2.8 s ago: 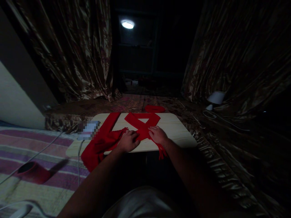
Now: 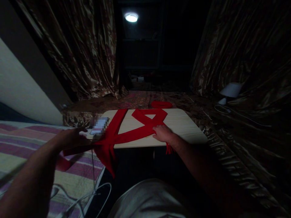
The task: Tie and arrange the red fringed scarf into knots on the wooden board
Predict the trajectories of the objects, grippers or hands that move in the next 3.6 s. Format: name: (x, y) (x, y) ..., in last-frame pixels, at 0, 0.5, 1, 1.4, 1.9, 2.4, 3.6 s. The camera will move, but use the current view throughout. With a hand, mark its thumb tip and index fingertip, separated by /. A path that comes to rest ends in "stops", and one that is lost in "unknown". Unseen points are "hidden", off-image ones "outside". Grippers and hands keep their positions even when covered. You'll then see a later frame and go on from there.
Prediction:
red fringed scarf: (148, 128) (147, 127) (148, 127) (153, 125) (153, 124) (151, 125) (151, 126)
left hand: (88, 139)/(81, 133) (83, 142)/(77, 142) (118, 134)/(119, 134) (151, 134)/(149, 127) (150, 130)/(149, 128) unknown
right hand: (153, 136)/(154, 132) (153, 134)/(154, 132) (155, 133)/(155, 132) (163, 124)/(160, 123) (159, 131)/(156, 129) (156, 132)/(154, 131) (154, 134)/(154, 129)

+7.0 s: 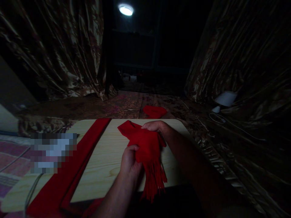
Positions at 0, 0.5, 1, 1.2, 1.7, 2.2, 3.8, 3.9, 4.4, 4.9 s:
right hand: (145, 137)/(141, 136) (146, 130)/(142, 131) (147, 123)/(146, 119) (152, 124)/(148, 122) (152, 120)/(152, 120) (151, 112)/(149, 112) (146, 183)/(149, 171) (148, 200)/(149, 180) (154, 138)/(156, 134) unknown

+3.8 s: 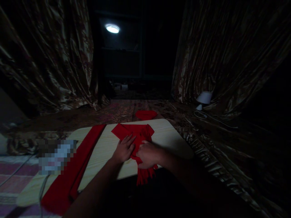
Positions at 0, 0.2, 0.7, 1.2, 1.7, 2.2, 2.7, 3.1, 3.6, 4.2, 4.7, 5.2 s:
left hand: (134, 144)/(136, 137) (134, 145)/(136, 137) (136, 147)/(135, 140) (139, 139)/(136, 133) (137, 140)/(133, 133) (130, 141)/(128, 134) (123, 149)/(121, 142) (122, 149)/(121, 143) (122, 149)/(121, 142) (123, 150)/(122, 140) (123, 150)/(122, 144) (123, 150)/(122, 143)
right hand: (138, 168)/(141, 159) (140, 177)/(141, 165) (144, 135)/(147, 132) unknown

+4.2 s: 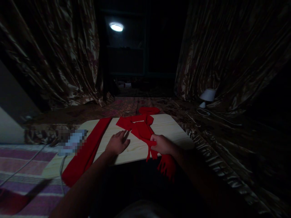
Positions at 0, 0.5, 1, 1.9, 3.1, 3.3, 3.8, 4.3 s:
left hand: (128, 139)/(127, 131) (128, 139)/(127, 134) (128, 139)/(127, 134) (128, 139)/(127, 135) (138, 142)/(143, 128) (138, 141)/(143, 131) (139, 141)/(142, 133) (139, 140)/(141, 131)
right hand: (153, 147)/(151, 143) (157, 128)/(155, 127) (165, 133)/(163, 133) (172, 132)/(169, 129) (162, 129)/(160, 128) (162, 127)/(159, 126) (170, 126)/(171, 125) (172, 119)/(170, 117)

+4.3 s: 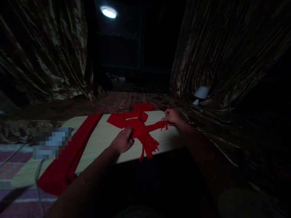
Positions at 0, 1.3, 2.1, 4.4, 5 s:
left hand: (132, 139)/(134, 129) (132, 139)/(134, 129) (134, 139)/(135, 130) (133, 136)/(132, 135) (133, 136)/(132, 135)
right hand: (167, 116)/(164, 114) (169, 132)/(165, 130) (161, 125)/(159, 124) unknown

